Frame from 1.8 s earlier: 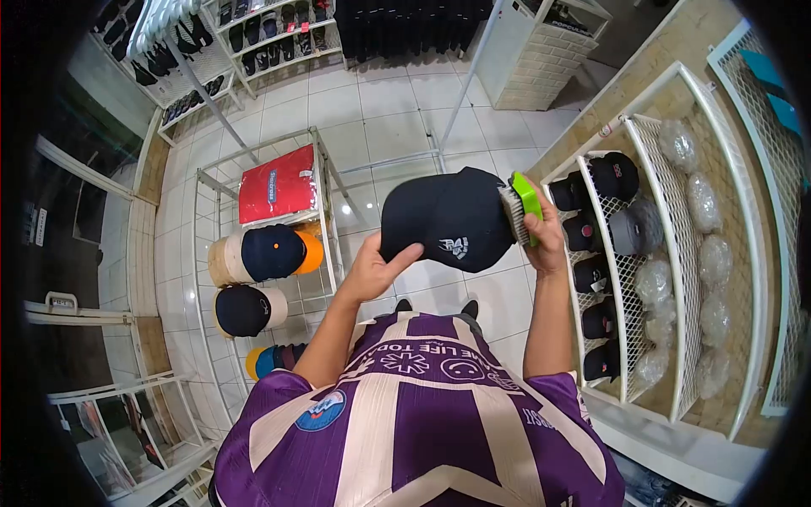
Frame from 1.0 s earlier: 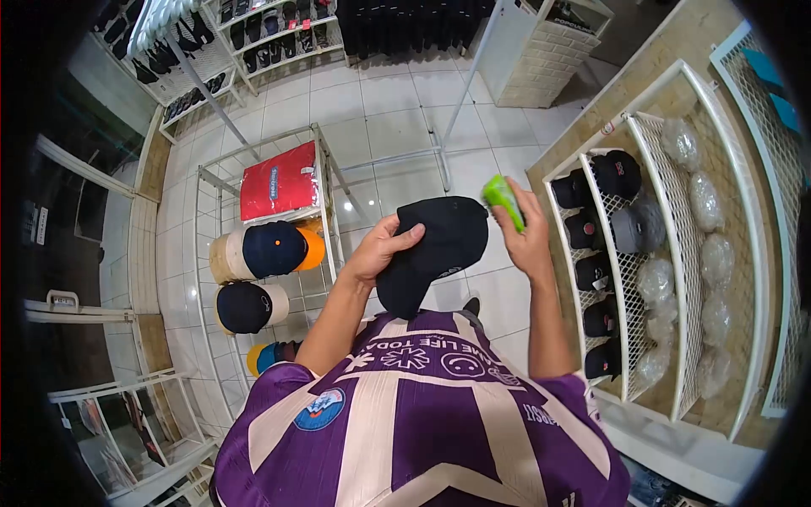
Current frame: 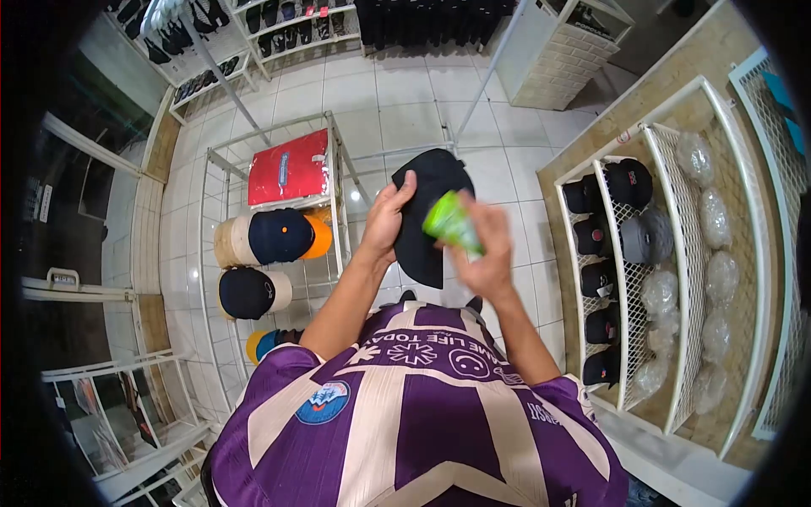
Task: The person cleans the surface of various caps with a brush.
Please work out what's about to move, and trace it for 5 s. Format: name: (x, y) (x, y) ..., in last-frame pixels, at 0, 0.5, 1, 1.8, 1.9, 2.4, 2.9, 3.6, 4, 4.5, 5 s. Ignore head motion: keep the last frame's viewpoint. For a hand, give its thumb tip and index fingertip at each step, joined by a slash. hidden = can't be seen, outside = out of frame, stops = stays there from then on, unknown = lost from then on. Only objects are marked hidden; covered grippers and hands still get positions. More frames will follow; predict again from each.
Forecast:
black cap with white logo: (424, 209) (441, 226) (431, 241) (434, 246) (432, 245) (407, 196) (439, 214) (438, 232) (435, 243) (454, 233) (448, 255)
green cleaning brush: (452, 223) (498, 174) (478, 191) (496, 185) (493, 190) (466, 239) (489, 216) (467, 196) (448, 197) (493, 197) (464, 206)
left hand: (409, 172)/(429, 177) (414, 185)/(435, 186) (408, 196)/(434, 203) (403, 208)/(426, 208) (403, 206)/(427, 207) (369, 174)/(392, 165) (431, 236)/(430, 212) (438, 243)/(439, 224) (439, 245)/(443, 226) (446, 256)/(451, 234) (447, 258)/(454, 244)
right hand: (442, 243)/(461, 196) (484, 176)/(502, 150) (473, 196)/(485, 172) (477, 195)/(496, 168) (477, 200)/(501, 163) (475, 226)/(455, 220) (481, 216)/(499, 195) (453, 211)/(474, 168) (435, 215)/(451, 171) (484, 202)/(500, 177) (451, 221)/(468, 185)

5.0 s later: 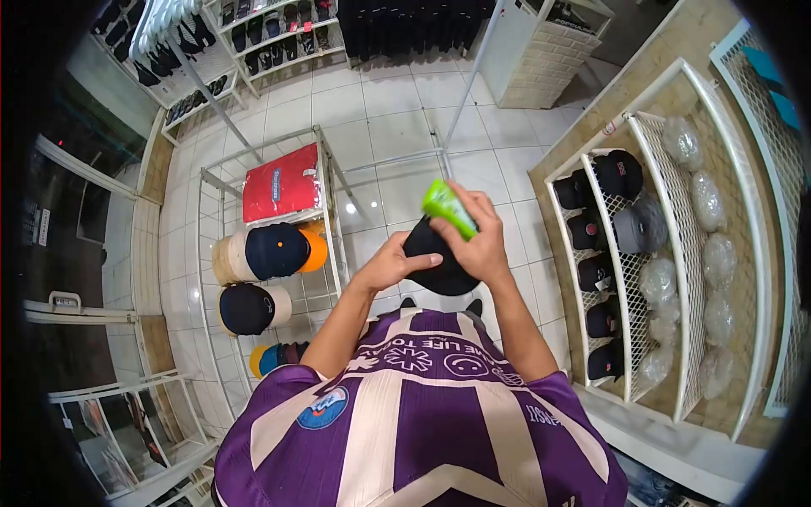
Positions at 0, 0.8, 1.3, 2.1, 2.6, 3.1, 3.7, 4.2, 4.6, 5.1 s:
black cap with white logo: (437, 257) (437, 254) (440, 225) (432, 232) (444, 246) (428, 231) (412, 244) (403, 256) (438, 255) (519, 294)
green cleaning brush: (449, 208) (466, 204) (492, 223) (473, 202) (479, 189) (477, 212) (422, 201) (399, 231) (468, 196) (548, 248)
left hand: (437, 261)/(443, 246) (439, 269)/(448, 249) (425, 248)/(424, 220) (434, 256)/(434, 227) (435, 269)/(442, 239) (419, 259)/(422, 231) (423, 263)/(423, 247) (413, 262)/(412, 245) (451, 275)/(447, 256) (532, 312)/(525, 288)
right hand: (437, 223)/(451, 187) (458, 214)/(470, 183) (486, 227)/(492, 200) (462, 214)/(474, 176) (470, 194)/(483, 169) (473, 213)/(478, 184) (412, 215)/(425, 174) (395, 249)/(392, 206) (459, 211)/(467, 172) (538, 261)/(556, 223)

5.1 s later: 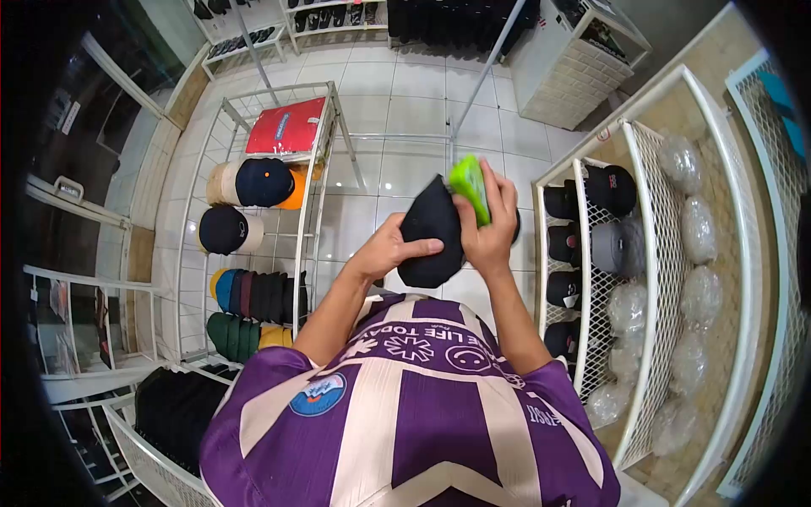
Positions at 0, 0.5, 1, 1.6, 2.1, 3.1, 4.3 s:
black cap with white logo: (433, 233) (478, 259) (482, 301) (474, 318) (466, 311) (469, 250) (390, 156)
green cleaning brush: (469, 188) (534, 254) (534, 277) (512, 257) (493, 273) (524, 236) (395, 172)
left hand: (441, 253)/(445, 233) (446, 258)/(458, 237) (475, 291)/(483, 275) (485, 305)/(491, 289) (468, 272)/(477, 276) (442, 217)/(465, 227) (382, 142)/(398, 151)
right hand: (456, 199)/(482, 163) (527, 268)/(543, 228) (520, 296)/(538, 249) (501, 269)/(520, 231) (480, 289)/(498, 248) (512, 244)/(528, 224) (385, 191)/(398, 149)

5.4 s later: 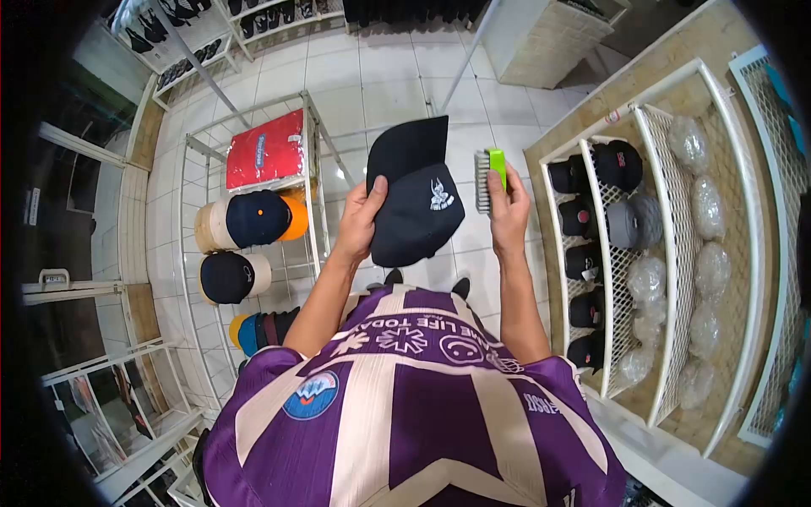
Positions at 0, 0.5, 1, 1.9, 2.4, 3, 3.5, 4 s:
black cap with white logo: (412, 193) (454, 222) (431, 180) (466, 217) (542, 284) (586, 315) (592, 303) (563, 303)
green cleaning brush: (490, 177) (501, 175) (513, 162) (553, 162) (590, 244) (627, 280) (600, 279) (590, 289)
left hand: (379, 183)/(400, 178) (431, 187)/(455, 194) (424, 176)/(427, 172) (438, 222)/(436, 209) (536, 288)/(533, 273) (582, 312)/(584, 294) (576, 309)/(576, 288) (557, 288)/(549, 286)
right hand: (483, 176)/(489, 159) (483, 182)/(518, 148) (487, 163)/(517, 141) (525, 188)/(535, 126) (577, 249)/(613, 220) (614, 284)/(648, 259) (587, 289)/(613, 256) (578, 295)/(601, 272)

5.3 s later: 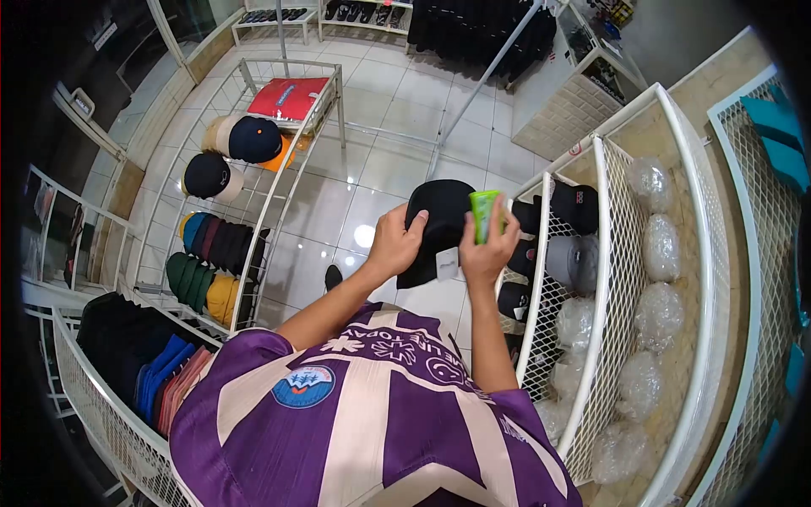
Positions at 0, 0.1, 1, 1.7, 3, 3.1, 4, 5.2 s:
black cap with white logo: (437, 232) (433, 230) (434, 246) (425, 240) (346, 142) (351, 146) (338, 148) (328, 152)
green cleaning brush: (485, 214) (452, 225) (466, 208) (436, 211) (372, 128) (407, 136) (375, 142) (402, 128)
left hand: (424, 211)/(423, 213) (423, 211)/(421, 214) (435, 222)/(429, 222) (423, 217)/(421, 218) (348, 121)/(349, 126) (347, 126)/(348, 132) (338, 127)/(342, 132) (329, 126)/(319, 136)
right hand: (470, 217)/(499, 194) (438, 234)/(462, 204) (451, 215)/(476, 187) (426, 221)/(446, 188) (360, 134)/(382, 109) (393, 136)/(424, 122) (364, 147)/(393, 126) (388, 130)/(419, 115)

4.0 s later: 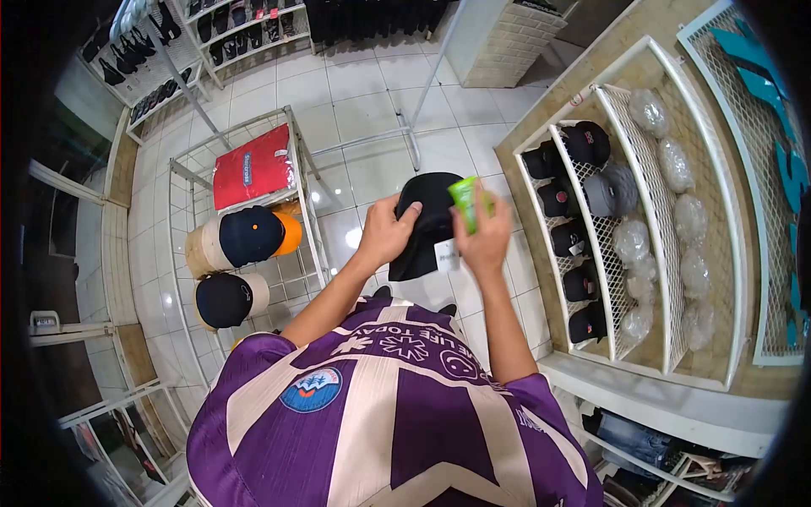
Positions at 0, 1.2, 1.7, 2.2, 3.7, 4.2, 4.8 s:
black cap with white logo: (428, 226) (418, 234) (426, 238) (445, 226) (392, 143) (448, 181) (460, 203)
green cleaning brush: (468, 203) (490, 179) (467, 178) (492, 186) (519, 185) (498, 167) (496, 172)
left hand: (416, 204)/(413, 203) (403, 207)/(384, 218) (422, 208)/(407, 214) (427, 210)/(417, 210) (365, 162)/(368, 173) (417, 194)/(409, 194) (443, 205)/(433, 205)
right hand: (455, 211)/(481, 180) (478, 187)/(496, 156) (447, 187)/(483, 165) (475, 185)/(517, 175) (508, 186)/(527, 172) (485, 177)/(509, 154) (479, 177)/(516, 160)

